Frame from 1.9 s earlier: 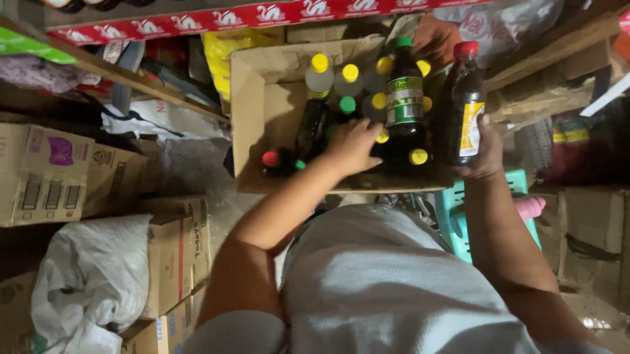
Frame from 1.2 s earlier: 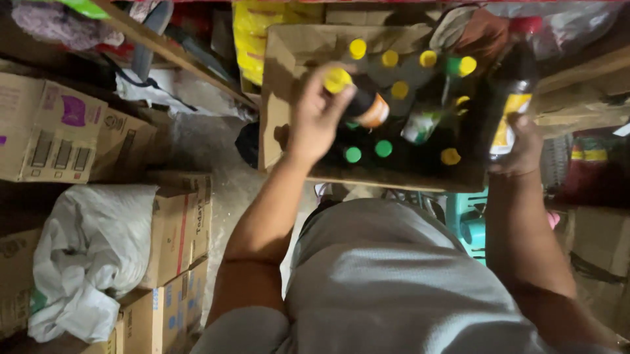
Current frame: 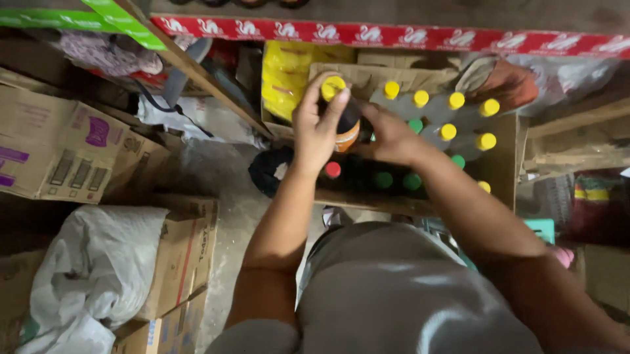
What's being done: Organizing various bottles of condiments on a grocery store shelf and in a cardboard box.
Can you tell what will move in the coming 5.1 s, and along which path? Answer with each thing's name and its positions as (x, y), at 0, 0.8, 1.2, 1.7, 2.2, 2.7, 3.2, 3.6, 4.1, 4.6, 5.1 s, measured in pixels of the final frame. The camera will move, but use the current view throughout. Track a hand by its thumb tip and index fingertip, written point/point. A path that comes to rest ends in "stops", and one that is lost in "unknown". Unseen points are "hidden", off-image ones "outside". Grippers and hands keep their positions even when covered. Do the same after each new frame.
dark bottle with yellow cap and orange label: (342, 118) outside outside hidden hidden hidden outside stops
dark bottle with yellow cap and orange label: (478, 192) (478, 192) (478, 192) (478, 192) (478, 192) (492, 175) (483, 133) (398, 94) outside outside outside
red-capped soy sauce bottle: (362, 138) (350, 132) stops
left hand: (344, 93)/(339, 76) (336, 70)/(323, 45) (343, 78)/(334, 53) (356, 118)/(349, 97) (418, 166)/(424, 141) (445, 175)/(454, 151) (456, 183)/(451, 146) (389, 148)/(376, 114) (347, 61)/(320, 17) (351, 44)/outside (350, 34)/outside
right hand: (353, 151)/(348, 102) outside outside (431, 58)/(428, 42) (492, 157)/(494, 148) (483, 185)/(491, 164) (511, 106)/(535, 68) (389, 137)/(398, 97) (333, 31)/outside (339, 8)/outside (343, 3)/outside

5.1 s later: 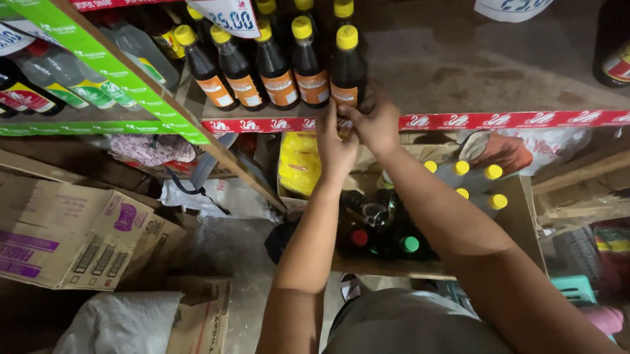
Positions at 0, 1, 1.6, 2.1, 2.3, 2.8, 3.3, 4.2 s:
dark bottle with yellow cap and orange label: (348, 71) (356, 92) stops
red-capped soy sauce bottle: (362, 208) (362, 208) (362, 208) (362, 208) (362, 208) (362, 208) (352, 208) (339, 207)
red-capped soy sauce bottle: (359, 242) (359, 242) (359, 242) (359, 242) (359, 242) (345, 251) (385, 231) (467, 215)
left hand: (353, 130)/(331, 97) (362, 142)/(341, 107) (414, 246)/(412, 220) (435, 244)/(435, 218) (412, 230)/(410, 205) (358, 255)/(351, 237) (390, 222)/(373, 204) (358, 200)/(339, 205)
right hand: (345, 108)/(365, 78) (362, 113)/(376, 81) (497, 207)/(499, 197) (479, 227)/(477, 207) (485, 219)/(489, 203) (423, 215)/(415, 189) (424, 215)/(423, 187) (467, 222)/(451, 204)

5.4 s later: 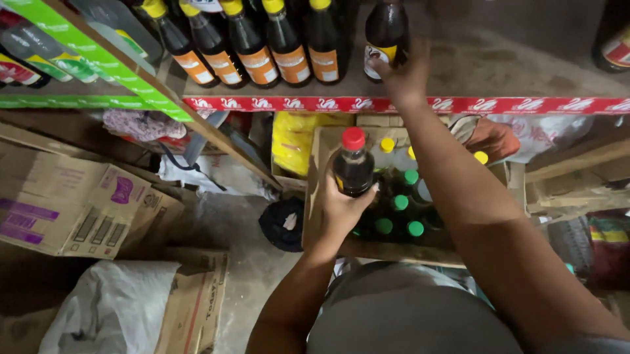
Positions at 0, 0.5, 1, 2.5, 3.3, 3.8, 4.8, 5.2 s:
red-capped soy sauce bottle: (353, 165) (378, 108) (388, 57) (379, 28) hidden hidden (492, 74) (492, 74)
red-capped soy sauce bottle: (385, 39) outside stops
left hand: (377, 185)/(344, 151) (382, 131)/(354, 98) (389, 91)/(366, 56) (380, 78)/(360, 52) (408, 210)/(399, 181) (403, 216)/(396, 189) (438, 195)/(444, 165) (433, 194)/(439, 179)
right hand: (372, 61)/(397, 34) (360, 152)/(386, 102) (385, 89)/(399, 46) (383, 69)/(397, 47) (453, 192)/(455, 174) (443, 220)/(442, 196) (472, 202)/(463, 182) (478, 205)/(469, 189)

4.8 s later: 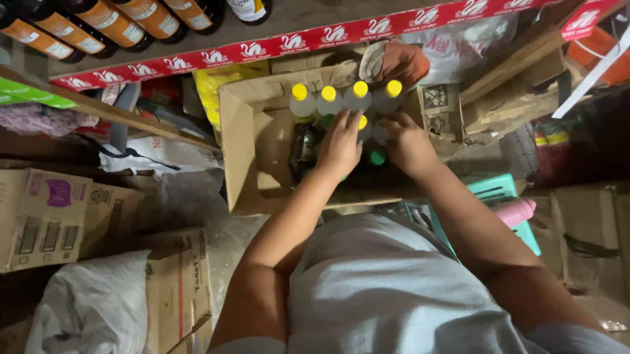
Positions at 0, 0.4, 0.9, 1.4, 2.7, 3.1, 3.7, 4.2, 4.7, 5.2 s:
dark bottle with green cap and green label: (375, 163) (375, 163) (369, 163) (386, 132) outside outside stops
dark bottle with green cap and green label: (336, 178) (336, 178) (336, 178) (336, 178) (346, 179) (376, 167) outside outside outside outside
left hand: (361, 140)/(359, 108) (359, 140)/(361, 123) (335, 146)/(322, 129) (397, 163)/(378, 121) (330, 164)/(331, 165) (365, 165)/(360, 148) (450, 34)/outside (451, 30)/outside (448, 22)/outside (366, 92)/(367, 70)
right hand: (392, 141)/(380, 122) (399, 143)/(389, 128) (378, 177)/(363, 152) (394, 107)/(392, 79) outside (437, 6)/outside (440, 33)/outside outside outside (419, 59)/(423, 41)

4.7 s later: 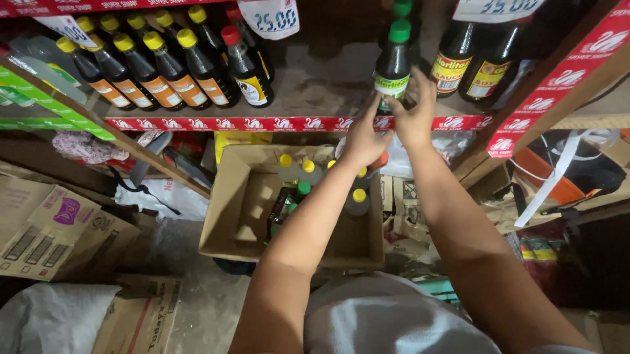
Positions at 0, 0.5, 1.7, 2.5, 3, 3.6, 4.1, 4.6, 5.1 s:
dark bottle with green cap and green label: (393, 71) (391, 58) stops
dark bottle with green cap and green label: (303, 193) hidden (309, 192) (347, 80) (351, 69) (351, 69) (351, 69) (358, 59) (353, 50)
dark bottle with green cap and green label: (291, 210) hidden (298, 217) (298, 217) (301, 219) (305, 195) (359, 122) (367, 92) (358, 76)
left hand: (392, 130)/(377, 89) (332, 171)/(333, 154) (309, 223)/(294, 191) (310, 224)/(304, 205) (304, 229)/(296, 203) (317, 221)/(301, 196) (343, 147)/(334, 112) (362, 99)/(343, 69) (351, 92)/(339, 73)
right hand: (384, 101)/(413, 68) (372, 152)/(372, 140) (319, 199)/(306, 180) (356, 67)/(356, 39) (310, 205)/(299, 189) (314, 191)/(310, 168) (348, 147)/(383, 107) (354, 120)/(393, 85) (349, 108)/(385, 75)

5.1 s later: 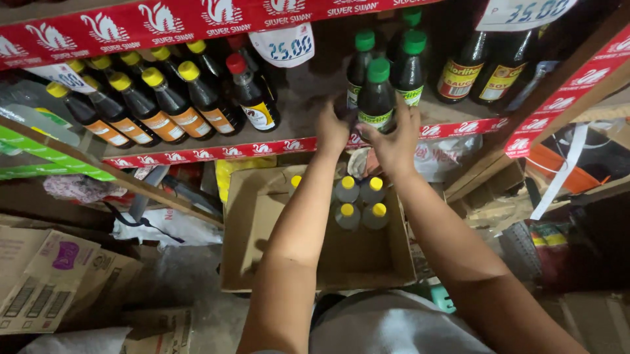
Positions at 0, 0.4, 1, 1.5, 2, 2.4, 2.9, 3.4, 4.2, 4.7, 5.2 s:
dark bottle with green cap and green label: (359, 69) (362, 32) stops
dark bottle with green cap and green label: (376, 100) (368, 87) (370, 82) (368, 75) (352, 88) stops
dark bottle with green cap and green label: hidden hidden hidden hidden (292, 262) (292, 268) (320, 206) (318, 124) (300, 94) stops
dark bottle with green cap and green label: (293, 226) (293, 226) hidden hidden hidden (297, 227) (305, 230) (308, 232) (321, 185) (338, 110) (338, 93)
left hand: (357, 109)/(343, 91) (368, 131)/(346, 101) (375, 119)/(357, 91) (371, 111)/(354, 97) (297, 200)/(296, 178) (280, 248)/(280, 237) (301, 271)/(309, 265) (305, 264)/(314, 254) (322, 180)/(307, 155) (335, 132)/(313, 109) (343, 118)/(326, 101)
right hand: (360, 128)/(397, 93) (377, 131)/(384, 118) (396, 113)/(428, 76) (399, 107)/(427, 71) (338, 205)/(327, 193) (302, 278)/(284, 254) (327, 207)/(330, 188) (329, 110)/(344, 79) (318, 220)/(318, 177) (323, 139)/(348, 106) (339, 135)/(351, 119)

